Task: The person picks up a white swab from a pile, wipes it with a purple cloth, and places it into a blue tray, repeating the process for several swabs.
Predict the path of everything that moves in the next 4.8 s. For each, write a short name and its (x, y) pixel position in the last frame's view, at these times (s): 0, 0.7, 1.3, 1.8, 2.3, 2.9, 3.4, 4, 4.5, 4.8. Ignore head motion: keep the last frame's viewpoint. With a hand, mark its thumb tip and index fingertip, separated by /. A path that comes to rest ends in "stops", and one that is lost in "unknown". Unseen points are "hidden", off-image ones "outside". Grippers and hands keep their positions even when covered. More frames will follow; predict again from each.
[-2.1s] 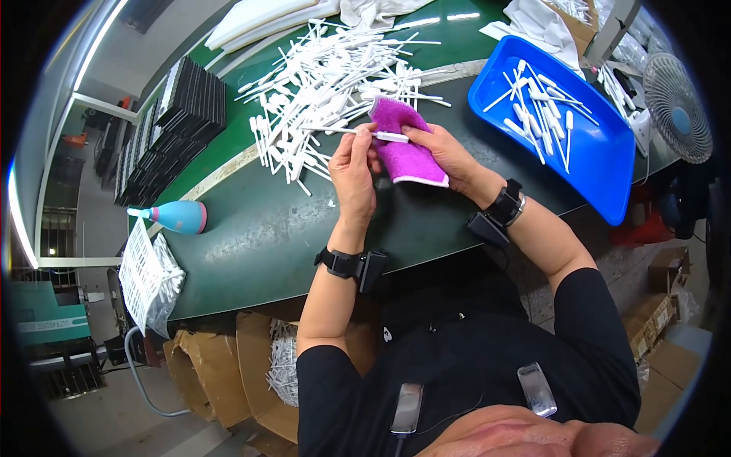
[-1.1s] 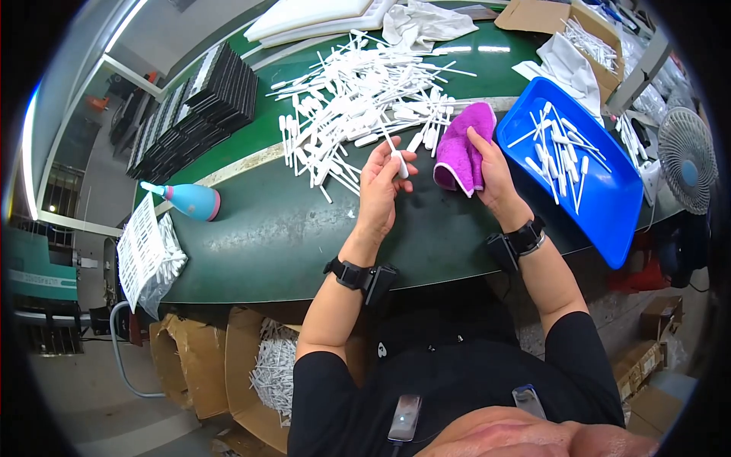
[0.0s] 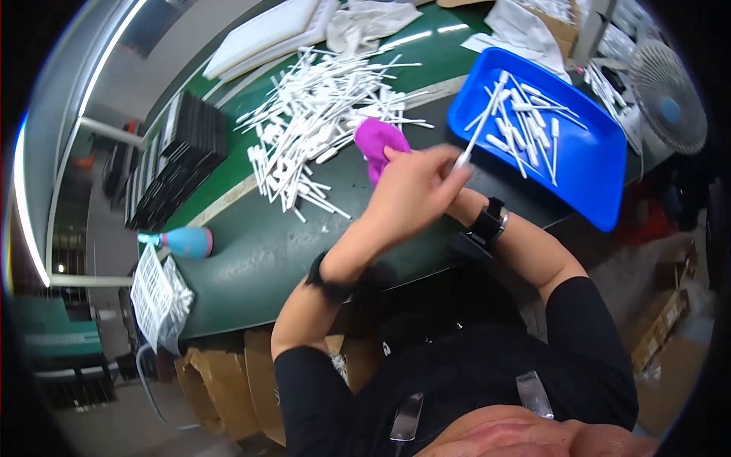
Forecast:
purple cloth: (378, 145) (426, 131) (413, 139) (398, 156) (396, 143) (383, 167) (385, 202) (373, 192) (379, 191) (392, 196)
white swab: hidden (355, 148) (334, 144) (403, 184) (400, 185) (387, 153) (349, 169) (345, 193) (344, 163) (418, 107)
left hand: (464, 173)/(458, 165) (364, 153)/(356, 151) (335, 169)/(346, 159) (401, 186)/(409, 192) (407, 191)/(397, 195) (401, 182)/(412, 196) (342, 166)/(355, 167) (303, 170)/(314, 174) (311, 134)/(319, 142) (399, 65)/(402, 72)
right hand: (391, 145)/(375, 150) (438, 109)/(421, 104) (425, 118)/(406, 117) (403, 139)/(388, 140) (409, 131)/(393, 134) (392, 152)/(376, 168) (373, 182)/(369, 191) (372, 192)/(364, 195) (366, 184)/(368, 190) (375, 160)/(365, 177)

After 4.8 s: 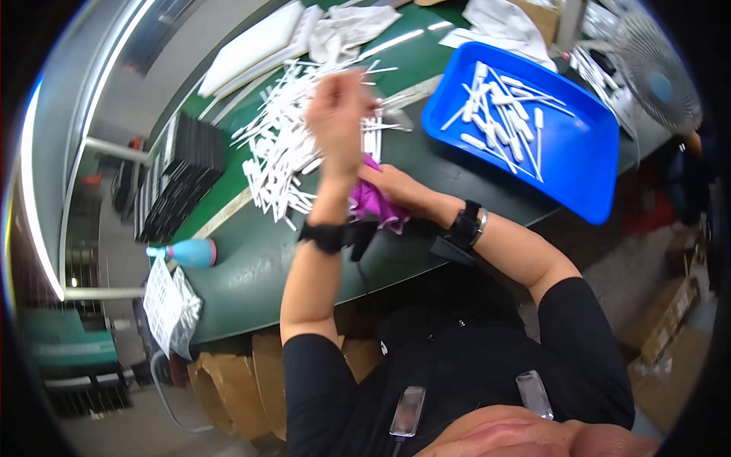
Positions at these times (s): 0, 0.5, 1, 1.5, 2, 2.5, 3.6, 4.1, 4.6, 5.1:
purple cloth: (375, 201) (392, 147) (400, 144) (401, 148) (393, 150) (416, 134) (371, 184) (380, 190) (396, 206) (378, 166)
white swab: hidden hidden (320, 138) (328, 149) (316, 152) (405, 185) (320, 179) (344, 164) hidden hidden
left hand: (359, 76)/(364, 81) (340, 132)/(335, 127) (327, 164)/(337, 164) (317, 176)/(330, 172) (309, 176)/(322, 173) (404, 202)/(401, 213) (294, 175)/(305, 180) (304, 144)/(314, 155) (422, 121)/(421, 113) (317, 185)/(309, 182)
right hand: (354, 168)/(348, 184) (404, 114)/(386, 121) (412, 111)/(394, 117) (409, 116)/(392, 122) (406, 115)/(387, 119) (421, 120)/(402, 127) (361, 167)/(357, 177) (370, 159)/(358, 176) (372, 155)/(360, 170) (379, 137)/(362, 149)

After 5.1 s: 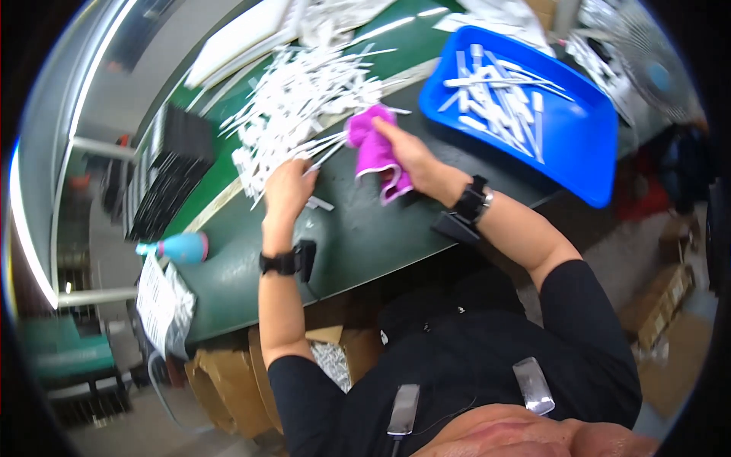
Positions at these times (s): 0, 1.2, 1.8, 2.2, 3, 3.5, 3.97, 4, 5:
purple cloth: (376, 151) (392, 137) (394, 135) (375, 139) (373, 150) (356, 181) (371, 148) (362, 153) (386, 138)
white swab: (318, 161) (328, 142) (327, 142) (371, 134) (380, 171) (322, 172) (407, 156) (410, 146) hidden
left hand: (312, 171)/(304, 169) (332, 160)/(342, 150) (327, 161)/(337, 152) (368, 167)/(377, 170) (367, 171)/(363, 171) (289, 162)/(304, 158) (413, 178)/(410, 165) (418, 170)/(416, 155) (314, 155)/(318, 159)
right hand: (377, 120)/(360, 133) (392, 109)/(379, 124) (393, 108)/(378, 122) (391, 113)/(365, 125) (370, 138)/(361, 148) (349, 173)/(361, 192) (373, 131)/(368, 149) (361, 146)/(362, 164) (386, 111)/(386, 134)

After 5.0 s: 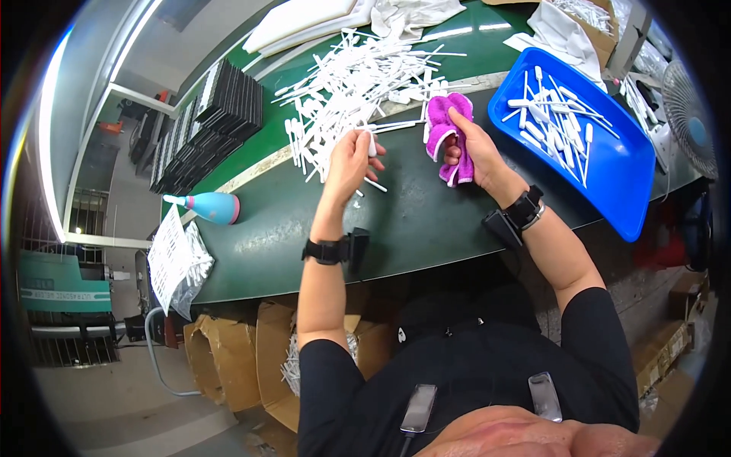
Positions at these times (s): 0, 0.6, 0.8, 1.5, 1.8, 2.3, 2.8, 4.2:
purple cloth: (447, 135) (452, 133) (453, 135) (465, 126) (435, 140) (426, 171) (437, 146) (444, 139)
white swab: (371, 139) (397, 119) (395, 119) (449, 175) (417, 151) (409, 146) (399, 146) hidden
left hand: (373, 138)/(374, 143) (392, 144)/(402, 146) (387, 144)/(397, 146) (455, 178)/(446, 183) (418, 156)/(413, 160) (404, 145)/(405, 143) (362, 140)/(369, 144) (357, 139)/(347, 128)
right hand: (451, 110)/(447, 131) (459, 107)/(445, 128) (464, 105)/(443, 119) (474, 113)/(457, 122) (435, 128)/(423, 147) (418, 146)/(409, 168) (430, 131)/(420, 143) (449, 108)/(433, 124)

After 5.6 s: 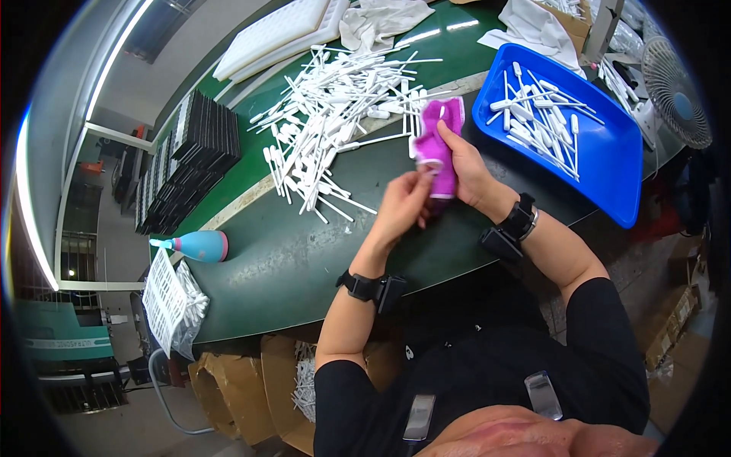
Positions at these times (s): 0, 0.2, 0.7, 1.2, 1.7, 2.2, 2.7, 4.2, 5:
purple cloth: (437, 145) (455, 141) (423, 157) (402, 178) (419, 146) (430, 170) (425, 168) (444, 137) (459, 126)
white swab: (432, 167) (445, 175) (419, 172) (369, 171) (465, 164) hidden hidden hidden hidden
white swab: hidden hidden hidden hidden hidden hidden (333, 147) (382, 132) (443, 166)
left hand: (427, 176)/(430, 179) (448, 190)/(448, 190) (425, 177)/(409, 161) (345, 155)/(360, 157) (474, 184)/(477, 171) (409, 137)/(399, 133) (340, 155)/(327, 148) (369, 157)/(380, 150) (443, 188)/(431, 190)
right hand: (446, 118)/(423, 130) (461, 113)/(445, 130) (419, 138)/(404, 156) (395, 174)/(395, 194) (424, 133)/(406, 144) (425, 143)/(424, 160) (416, 139)/(418, 161) (453, 106)/(436, 116) (461, 104)/(443, 119)

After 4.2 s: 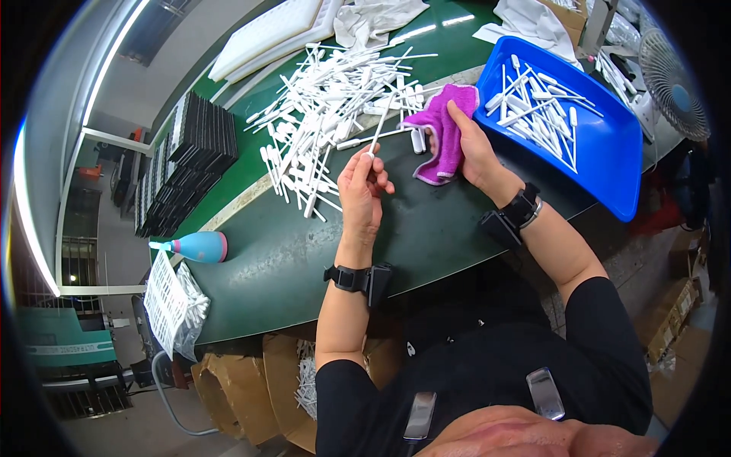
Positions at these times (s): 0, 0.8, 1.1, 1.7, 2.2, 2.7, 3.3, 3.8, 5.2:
purple cloth: (442, 133) (457, 121) (415, 153) (409, 178) (411, 172) (428, 176) (429, 189) (411, 165) (434, 193)
white swab: (379, 128) (442, 162) (414, 166) (373, 166) (354, 161) (375, 165) (385, 171) hidden hidden
left hand: (367, 154)/(378, 146) (442, 184)/(430, 186) (417, 173)/(405, 180) (353, 151)/(367, 158) (331, 153)/(347, 159) (349, 158)/(365, 162) (368, 155)/(378, 165) (532, 116)/(528, 103) (388, 154)/(389, 151)
right hand: (451, 101)/(434, 111) (459, 99)/(441, 114) (419, 128)/(404, 147) (396, 181)/(415, 201) (399, 157)/(401, 172) (409, 143)/(400, 163) (398, 158)/(392, 174) (417, 175)/(399, 176) (405, 164)/(401, 170)

